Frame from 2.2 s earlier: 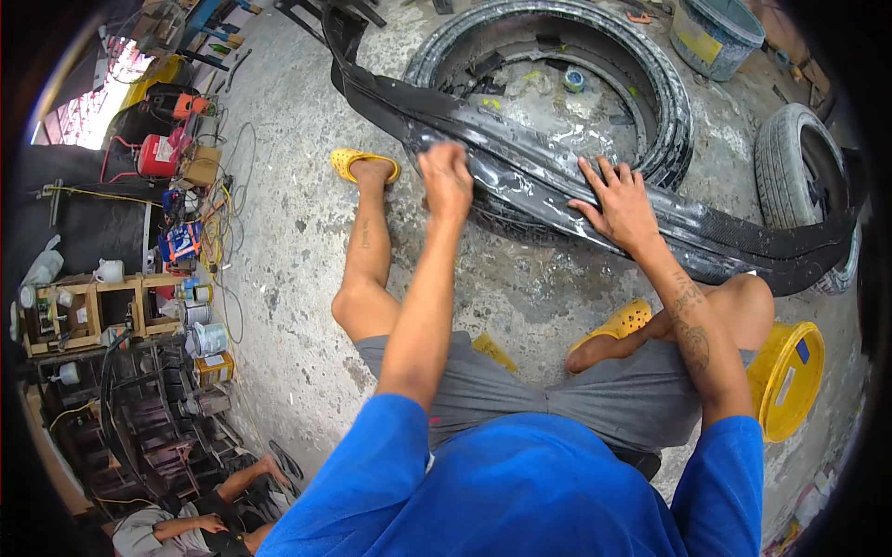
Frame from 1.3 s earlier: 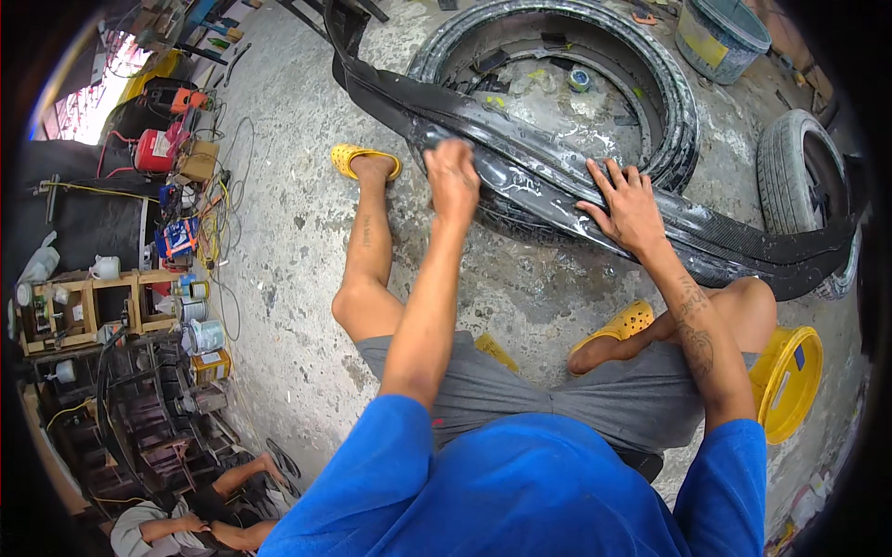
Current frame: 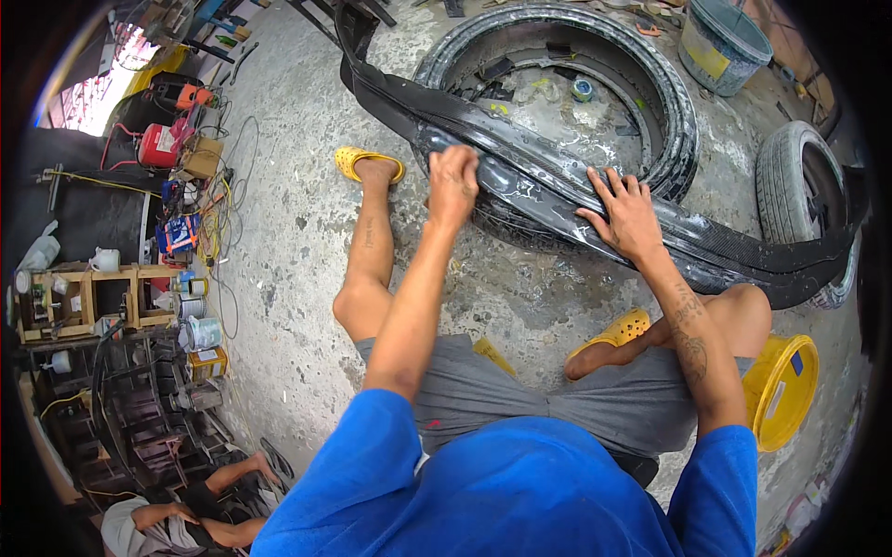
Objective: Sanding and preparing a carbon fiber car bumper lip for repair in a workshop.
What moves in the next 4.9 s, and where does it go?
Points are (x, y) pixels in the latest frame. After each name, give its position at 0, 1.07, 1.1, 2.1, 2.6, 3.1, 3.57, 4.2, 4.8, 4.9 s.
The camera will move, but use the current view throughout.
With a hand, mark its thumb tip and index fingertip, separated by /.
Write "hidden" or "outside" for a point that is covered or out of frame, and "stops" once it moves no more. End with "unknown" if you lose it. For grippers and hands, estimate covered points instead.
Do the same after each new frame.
dark sandpaper sheet with yellow backing: hidden (474, 154) (474, 154) hidden hidden hidden (457, 145) stops
left hand: (466, 156)/(469, 153) (469, 158)/(473, 156) (467, 157)/(471, 154) (447, 147)/(450, 145) (446, 148)/(448, 145) (445, 146)/(449, 141) (448, 150)/(453, 147) (451, 150)/(454, 146) (452, 150)/(453, 146) (441, 145)/(442, 140)

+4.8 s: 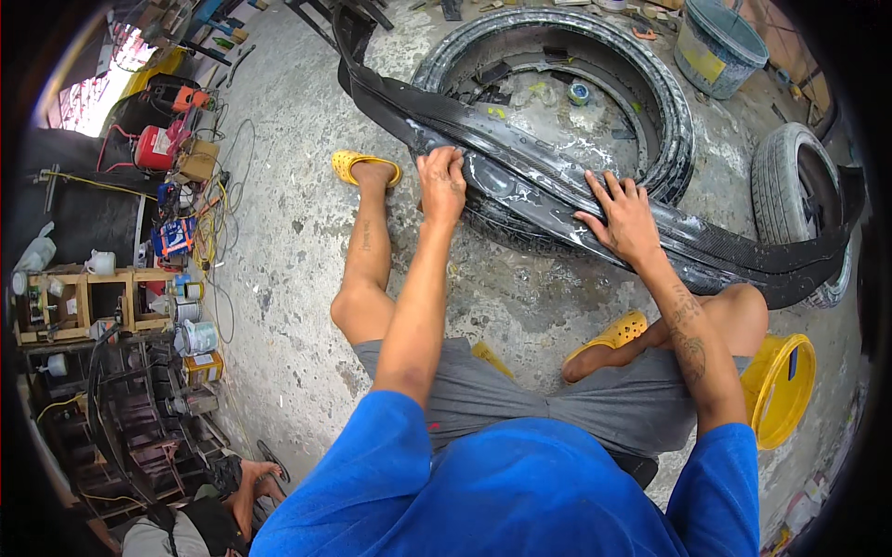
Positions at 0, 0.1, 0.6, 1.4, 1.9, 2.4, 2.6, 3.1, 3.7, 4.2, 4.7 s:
dark sandpaper sheet with yellow backing: (459, 152) (455, 150) (436, 138) (474, 159) (502, 174) hidden hidden hidden (482, 166) hidden hidden
left hand: (450, 154)/(451, 150) (439, 148)/(440, 143) (439, 150)/(441, 144) (496, 183)/(502, 178) (505, 191)/(510, 187) (521, 204)/(528, 198) (524, 206)/(530, 200) (517, 208)/(523, 203) (483, 178)/(487, 173) (511, 210)/(510, 204) (491, 182)/(494, 176)
right hand: (581, 215)/(590, 172) (581, 214)/(590, 171) (583, 215)/(591, 172) (579, 214)/(589, 171) (580, 212)/(588, 169) (580, 213)/(587, 172) (581, 213)/(587, 170) (584, 212)/(591, 172) (583, 210)/(591, 171) (577, 210)/(585, 165) (597, 225)/(606, 178)

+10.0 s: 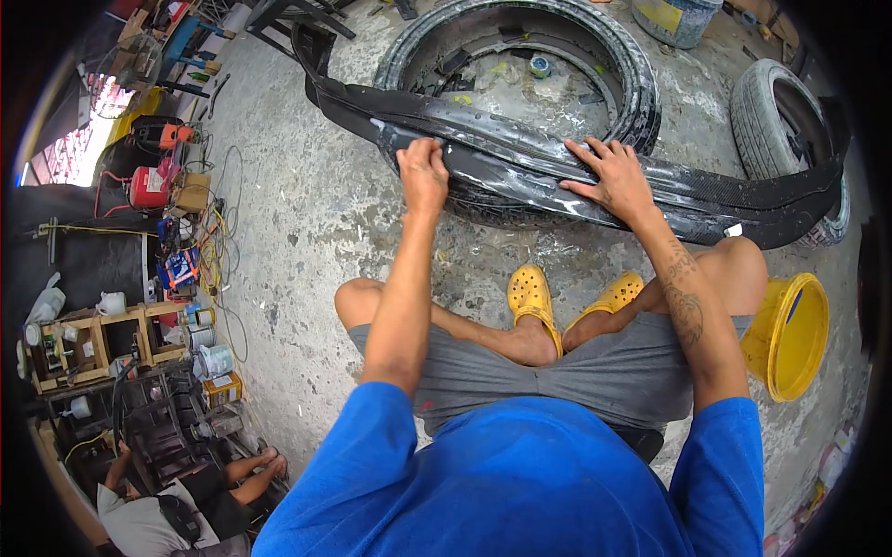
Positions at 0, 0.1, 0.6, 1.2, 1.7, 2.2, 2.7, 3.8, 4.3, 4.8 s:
dark sandpaper sheet with yellow backing: (440, 143) hidden hidden hidden hidden (451, 148) (460, 152) (455, 152) (464, 158) (456, 199)
left hand: (444, 155)/(446, 150) (450, 157)/(453, 151) (449, 158)/(453, 151) (452, 156)/(456, 151) (454, 159)/(458, 154) (451, 158)/(455, 152) (451, 159)/(456, 154) (452, 160)/(457, 153) (457, 161)/(458, 154) (460, 178)/(456, 168)
right hand: (567, 187)/(568, 140) (566, 185)/(568, 139) (566, 185)/(568, 139) (565, 185)/(567, 138) (565, 186)/(567, 139) (564, 185)/(567, 139) (565, 185)/(566, 139) (562, 184)/(565, 138) (564, 184)/(566, 138) (591, 162)/(603, 117)

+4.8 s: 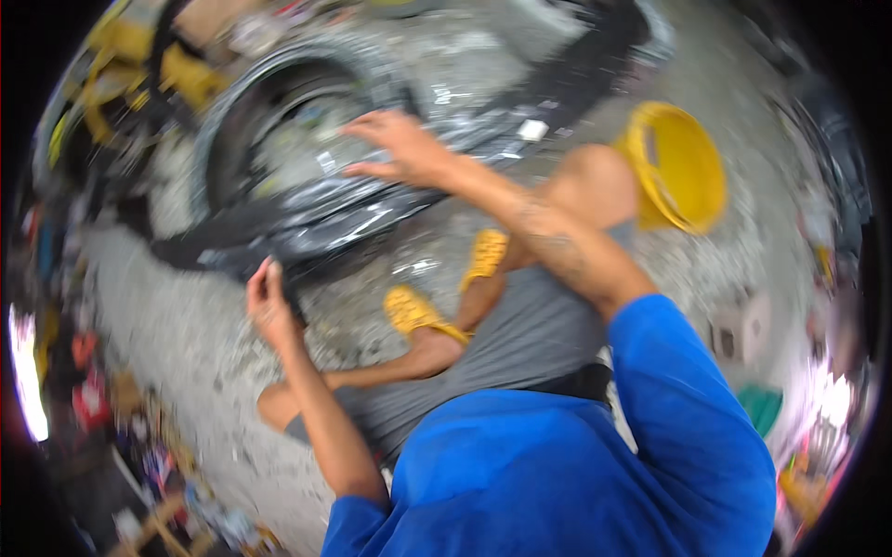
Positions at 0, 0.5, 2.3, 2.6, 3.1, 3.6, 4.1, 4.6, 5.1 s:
dark sandpaper sheet with yellow backing: (284, 283) (377, 213) (317, 217) (317, 240) (313, 246) (318, 247) (317, 246) (294, 246) (294, 235)
narrow brown sanding block: (295, 309) (384, 246) (316, 271) (331, 271) (327, 278) (327, 281) (323, 281) (295, 270) (300, 265)
left hand: (275, 265)/(271, 258) (361, 192)/(365, 183) (304, 258)/(292, 241) (306, 245)/(310, 232) (292, 255)/(315, 241) (290, 255)/(311, 240) (290, 250)/(311, 241) (298, 250)/(296, 246) (335, 281)/(265, 243)
right hand: (354, 180)/(343, 134) (384, 173)/(372, 152) (323, 209)/(316, 196) (321, 228)/(313, 208) (322, 234)/(301, 219) (325, 237)/(302, 223) (321, 237)/(299, 220) (311, 233)/(308, 226) (319, 240)/(306, 216)

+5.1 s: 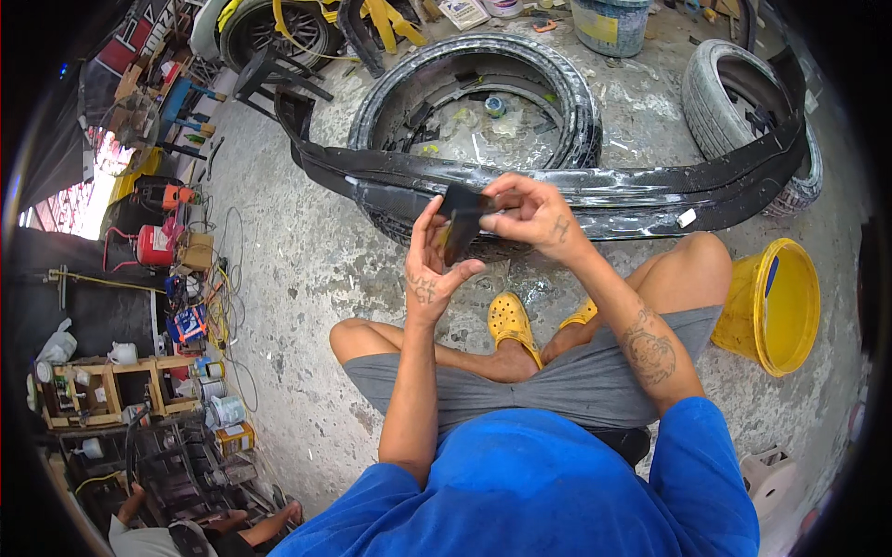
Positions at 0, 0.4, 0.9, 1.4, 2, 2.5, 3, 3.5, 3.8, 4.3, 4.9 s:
dark sandpaper sheet with yellow backing: (466, 206) (513, 154) (477, 207) (468, 237) (413, 217) (426, 214) (425, 216) (433, 216) (431, 214) (436, 214) (427, 216)
narrow brown sanding block: (459, 234) (503, 203) (472, 239) (459, 248) (410, 222) (423, 220) (422, 221) hidden hidden hidden hidden
left hand: (482, 263)/(433, 199) (487, 291)/(431, 195) (476, 281)/(434, 189) (473, 254)/(464, 238) (424, 212)/(413, 205) (426, 218)/(426, 205) (428, 212)/(426, 207) stops
right hand: (488, 222)/(484, 196) (552, 167)/(530, 151) (505, 205)/(497, 185) (483, 250)/(477, 222) (516, 255)/(502, 180) (524, 255)/(499, 189) (522, 256)/(499, 190) unknown

